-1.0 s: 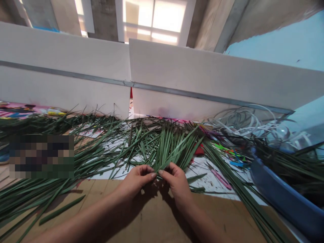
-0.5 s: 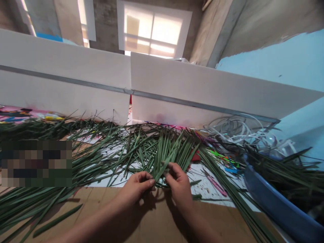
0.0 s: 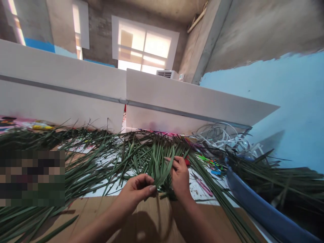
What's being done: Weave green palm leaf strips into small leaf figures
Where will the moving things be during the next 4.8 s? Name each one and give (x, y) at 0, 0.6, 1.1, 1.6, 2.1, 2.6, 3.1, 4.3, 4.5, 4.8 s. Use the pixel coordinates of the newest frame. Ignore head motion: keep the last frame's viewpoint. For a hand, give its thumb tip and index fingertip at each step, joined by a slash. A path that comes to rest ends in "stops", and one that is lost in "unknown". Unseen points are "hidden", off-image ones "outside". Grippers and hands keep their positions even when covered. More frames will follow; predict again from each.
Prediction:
folded green palm leaf strip: (161, 177) (154, 184) outside hidden hidden hidden hidden outside outside hidden
left hand: (157, 187)/(154, 188) (156, 191)/(153, 186) outside unknown
right hand: (169, 162)/(164, 158) (159, 178)/(154, 173) outside unknown

